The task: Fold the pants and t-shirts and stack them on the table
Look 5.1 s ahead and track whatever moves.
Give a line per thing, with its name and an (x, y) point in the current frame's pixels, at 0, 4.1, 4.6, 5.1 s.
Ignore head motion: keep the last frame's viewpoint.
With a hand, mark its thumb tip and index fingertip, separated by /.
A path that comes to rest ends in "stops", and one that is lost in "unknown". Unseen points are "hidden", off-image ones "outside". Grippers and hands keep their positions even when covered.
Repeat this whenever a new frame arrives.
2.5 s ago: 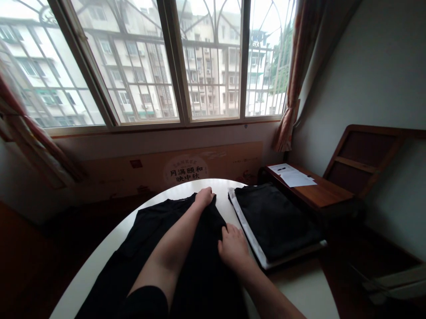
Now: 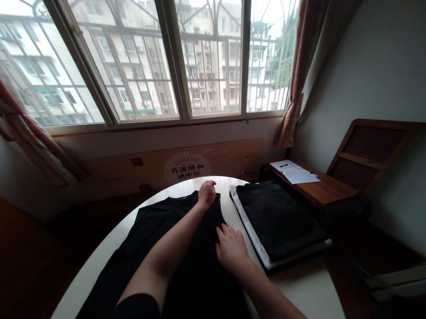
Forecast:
black t-shirt with white and yellow print: (181, 264) (192, 273) (188, 290) (186, 305)
right hand: (217, 245)/(217, 228) (196, 194)/(199, 194) (200, 204)/(198, 193) outside

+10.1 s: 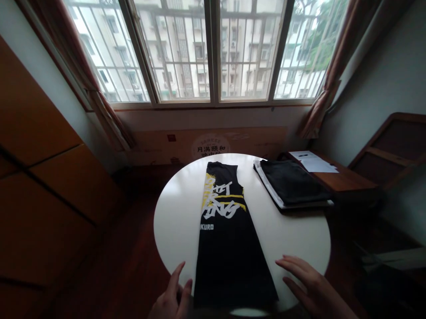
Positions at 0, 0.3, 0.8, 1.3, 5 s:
left hand: (183, 281)/(184, 265) (200, 287)/(201, 273) (257, 302)/(260, 266) (213, 287)/(231, 263) (198, 299)/(216, 288)
right hand: (285, 280)/(274, 264) (284, 298)/(261, 277) (272, 279)/(262, 276) (270, 276)/(261, 269) (276, 296)/(261, 286)

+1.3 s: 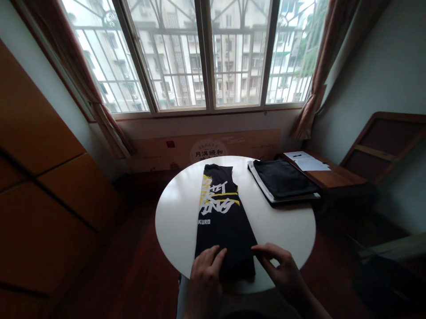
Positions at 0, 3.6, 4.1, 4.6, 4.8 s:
black t-shirt with white and yellow print: (222, 219) (223, 224) (225, 234) (226, 243) (229, 236)
left hand: (209, 270)/(225, 250) (196, 283)/(211, 271) (205, 307)/(215, 292) (197, 257)/(204, 248) (205, 202)/(208, 205)
right hand: (257, 256)/(250, 251) (266, 278)/(252, 268) (268, 297)/(258, 291) (269, 243)/(264, 244) (245, 197)/(242, 199)

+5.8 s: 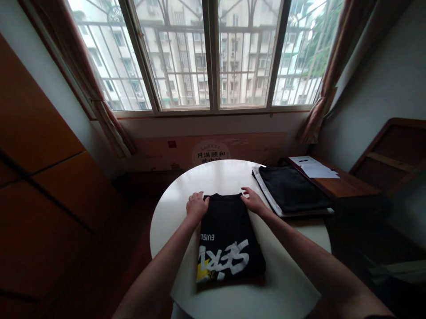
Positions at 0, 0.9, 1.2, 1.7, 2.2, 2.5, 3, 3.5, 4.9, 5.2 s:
black t-shirt with white and yellow print: (228, 237) (226, 238) (228, 236) (227, 232) (225, 231) (225, 230) (224, 224) (265, 234) (288, 187) (287, 189)
left hand: (208, 199)/(205, 195) (230, 213)/(228, 201) (246, 213)/(243, 200) (237, 236)/(240, 224) (201, 282)/(219, 255) (202, 266)/(212, 257) (206, 248)/(210, 245) (237, 237)/(239, 239) (279, 218)/(285, 204) (243, 204)/(241, 192)
right hand: (241, 197)/(239, 190) (255, 288)/(241, 248) (253, 286)/(241, 249) (259, 278)/(244, 261) (253, 258)/(248, 258) (249, 274)/(243, 255) (256, 254)/(248, 247) (303, 226)/(290, 220) (326, 202)/(314, 194) (308, 203)/(293, 191)

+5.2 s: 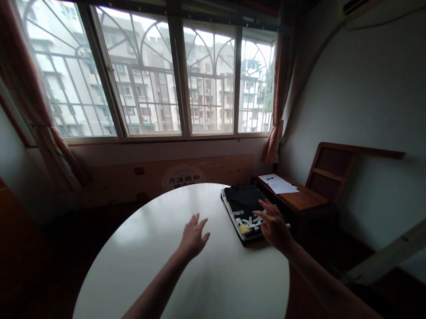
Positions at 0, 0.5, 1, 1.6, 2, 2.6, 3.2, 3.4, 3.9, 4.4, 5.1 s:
left hand: (207, 236)/(207, 221) (184, 247)/(182, 236) (184, 249)/(183, 238) (181, 243)/(182, 234) (181, 235)/(183, 254) (187, 241)/(185, 257) (202, 255)/(200, 268) (204, 256)/(204, 266) (200, 250)/(197, 267) (193, 252)/(203, 273) (189, 241)/(192, 263)
right hand: (266, 224)/(253, 214) (211, 253)/(206, 242) (211, 252)/(208, 239) (213, 249)/(208, 243) (211, 243)/(211, 260) (218, 240)/(217, 258) (192, 290)/(184, 299) (193, 284)/(182, 296) (192, 283)/(182, 293) (196, 283)/(183, 285) (201, 259)/(194, 265)

